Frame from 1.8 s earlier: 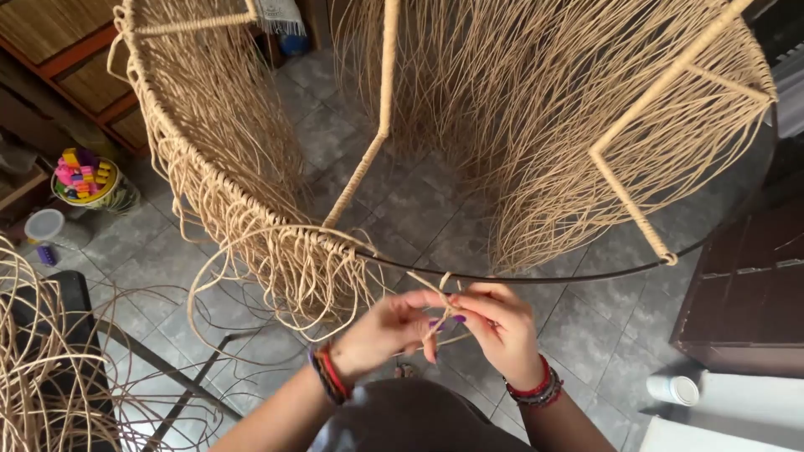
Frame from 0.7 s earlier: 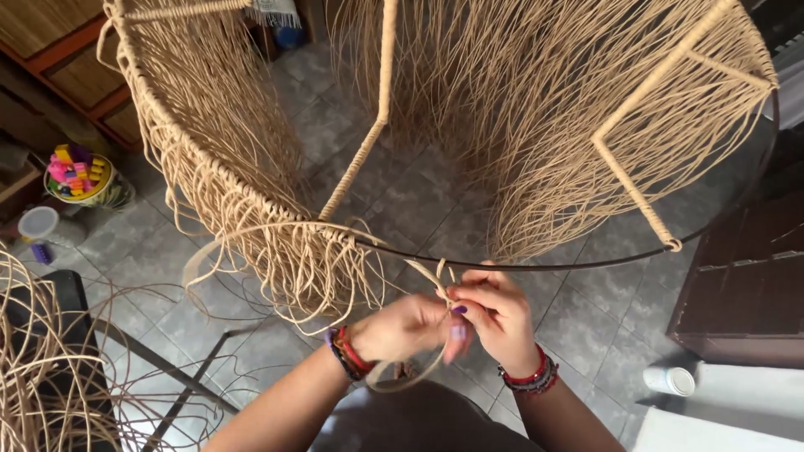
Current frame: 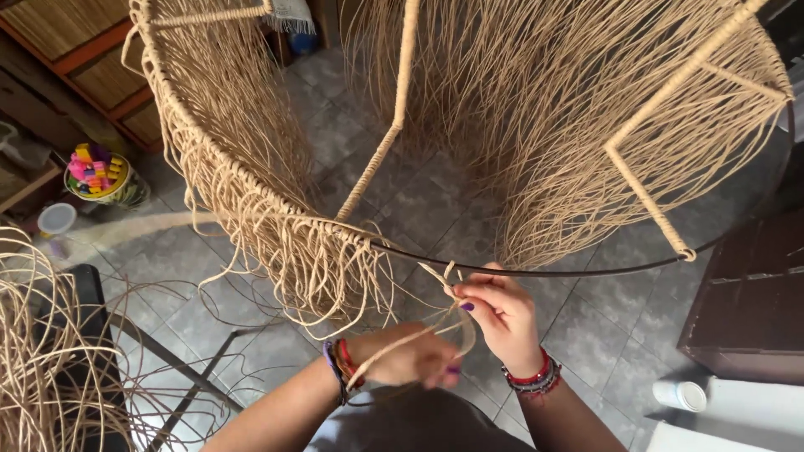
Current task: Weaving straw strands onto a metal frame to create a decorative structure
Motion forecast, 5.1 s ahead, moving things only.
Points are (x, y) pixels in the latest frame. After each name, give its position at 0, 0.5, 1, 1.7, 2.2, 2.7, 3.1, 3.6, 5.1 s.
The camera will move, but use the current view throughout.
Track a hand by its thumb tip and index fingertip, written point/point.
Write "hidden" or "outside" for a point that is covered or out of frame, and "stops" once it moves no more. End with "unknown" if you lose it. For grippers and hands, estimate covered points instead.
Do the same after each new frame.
round metal frame with straw fringe: (455, 128) (455, 128) (455, 128) (455, 128) (455, 128) (455, 128) (455, 128) (455, 128) (338, 142)
long tan straw strand: (452, 320) (435, 318) (437, 312) (432, 308) (412, 306) (402, 281) (399, 258) (403, 242) (339, 292)
left hand: (451, 373)/(429, 380) (422, 374)/(405, 375) (432, 352)/(424, 371) (431, 366)/(414, 370) (389, 330)/(382, 268) (400, 275)/(416, 268) (387, 227)/(398, 226) (392, 196)/(400, 210) (340, 306)/(359, 308)
right hand: (465, 296)/(457, 288) (451, 297)/(444, 289) (454, 295)/(441, 286) (448, 291)/(434, 283) (427, 309)/(415, 307) (435, 309)/(434, 283) (424, 312)/(424, 300) (426, 305)/(425, 303) (398, 284)/(404, 282)

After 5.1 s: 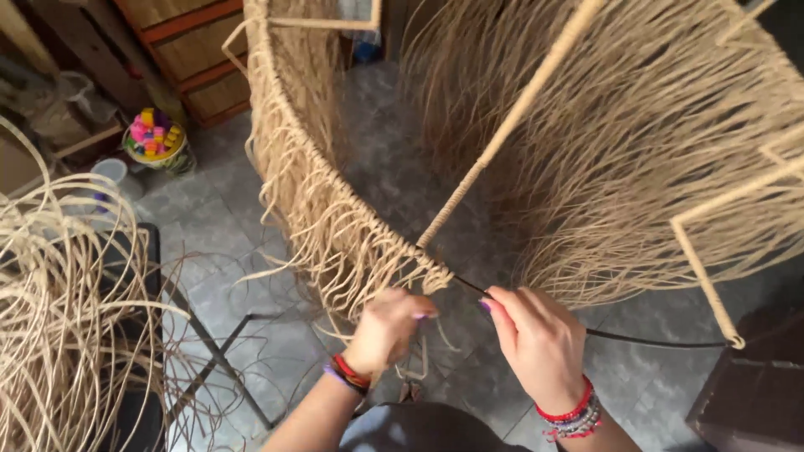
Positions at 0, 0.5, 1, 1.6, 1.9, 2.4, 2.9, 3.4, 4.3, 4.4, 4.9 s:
round metal frame with straw fringe: (528, 163) (500, 166) stops
long tan straw strand: (430, 295) (454, 294) hidden hidden hidden hidden hidden hidden hidden hidden hidden
long tan straw strand: hidden hidden hidden outside outside outside (12, 390) outside outside outside (144, 435)
left hand: (415, 309)/(433, 314) (468, 363)/(454, 301) (142, 429)/(163, 404) outside/(4, 433) outside outside (17, 373)/(51, 367) outside outside outside/(5, 420) (202, 423)/outside
right hand: (488, 299)/(492, 299) (494, 308)/(507, 272) (194, 448)/(155, 426) outside (44, 413)/(79, 423) (59, 393)/(32, 365) (126, 374)/(108, 361) (94, 388)/(68, 385) (85, 409)/(74, 413) (102, 405)/(93, 414) (116, 416)/(97, 403)

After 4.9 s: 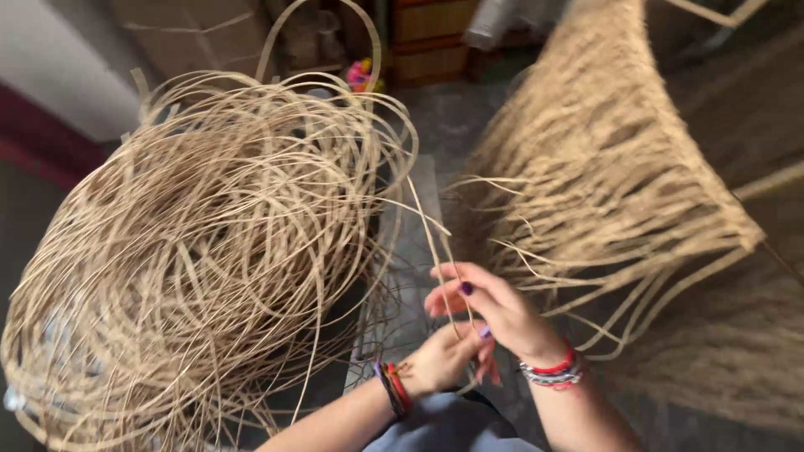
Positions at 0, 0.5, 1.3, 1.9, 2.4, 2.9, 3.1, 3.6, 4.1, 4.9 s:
long tan straw strand: (452, 314) (541, 329) (704, 376) (713, 365) (719, 367) (713, 361) (704, 335) (707, 348) (736, 356) outside
left hand: (487, 327)/(484, 358) (540, 301)/(563, 306) (616, 334)/(642, 333) (637, 327)/(655, 330) (658, 338)/(688, 345) (671, 342)/(693, 352) (644, 295)/(647, 297) (657, 298)/(679, 309) (759, 308)/(771, 293) (757, 356)/(745, 370)
right hand: (461, 290)/(437, 275) (545, 353)/(522, 364) (782, 442)/(753, 421) (781, 430)/(752, 411) (755, 404)/(738, 398) (735, 380)/(723, 377) (764, 393)/(749, 394) (759, 396)/(740, 414) outside/(795, 397) outside

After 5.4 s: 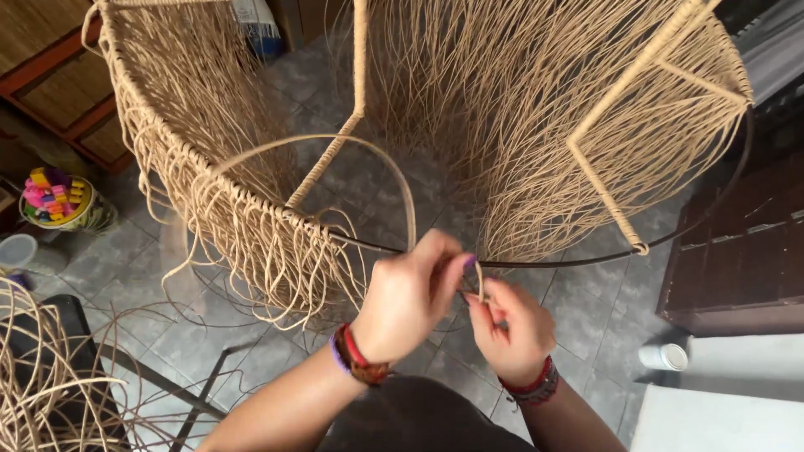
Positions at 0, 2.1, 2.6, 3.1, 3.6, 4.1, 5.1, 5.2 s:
long tan straw strand: (475, 274) (446, 286) (444, 284) (438, 300) (427, 268) (409, 232) (425, 253) (414, 259)
left hand: (466, 261)/(459, 260) (278, 274)/(284, 258) (284, 290)/(289, 260) (289, 301)/(291, 251) (417, 253)/(420, 246) (389, 186)/(396, 216) (377, 263)/(402, 288) (387, 327)/(402, 341)
right hand: (473, 297)/(479, 285) (452, 296)/(443, 299) (446, 295)/(429, 307) (448, 299)/(426, 313) (439, 295)/(436, 276) (421, 284)/(412, 298) (429, 292)/(424, 312) (416, 312)/(393, 308)

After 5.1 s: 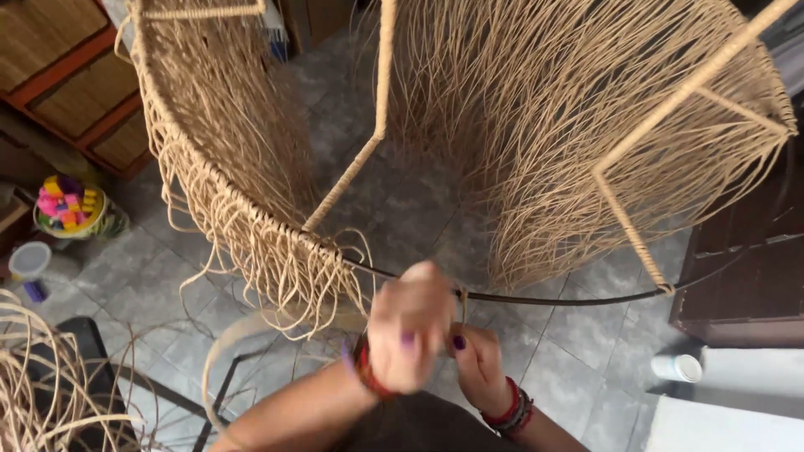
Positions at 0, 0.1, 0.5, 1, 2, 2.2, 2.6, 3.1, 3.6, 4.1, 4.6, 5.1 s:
round metal frame with straw fringe: (459, 144) (459, 144) (459, 144) (447, 150) (469, 202) stops
long tan straw strand: (459, 308) (446, 312) (435, 332) (325, 301) (348, 374) hidden hidden hidden hidden hidden hidden hidden
left hand: (414, 328)/(435, 344) (425, 396)/(436, 400) (386, 358)/(388, 398) (287, 325)/(314, 352) (261, 398)/(254, 365) outside outside outside outside outside outside outside
right hand: (458, 339)/(451, 356) (444, 358)/(419, 350) (475, 335)/(472, 311) (489, 309)/(493, 301) outside outside outside outside outside outside outside outside

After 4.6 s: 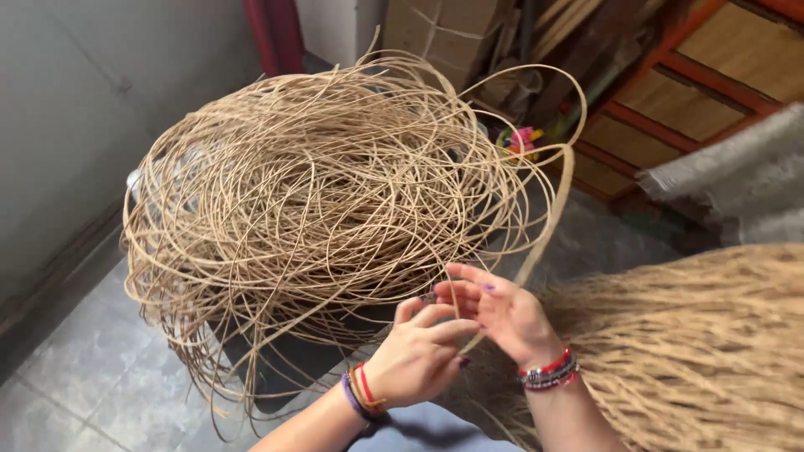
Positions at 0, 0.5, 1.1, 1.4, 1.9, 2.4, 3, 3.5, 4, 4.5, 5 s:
long tan straw strand: (471, 339) (449, 347) outside outside outside outside outside outside outside outside outside
left hand: (462, 359)/(460, 355) (402, 376)/(422, 343) outside (545, 431)/(561, 450) outside outside outside outside outside outside outside
right hand: (483, 288)/(446, 267) (432, 381)/(422, 403) outside/(532, 445) outside outside outside outside outside outside outside outside

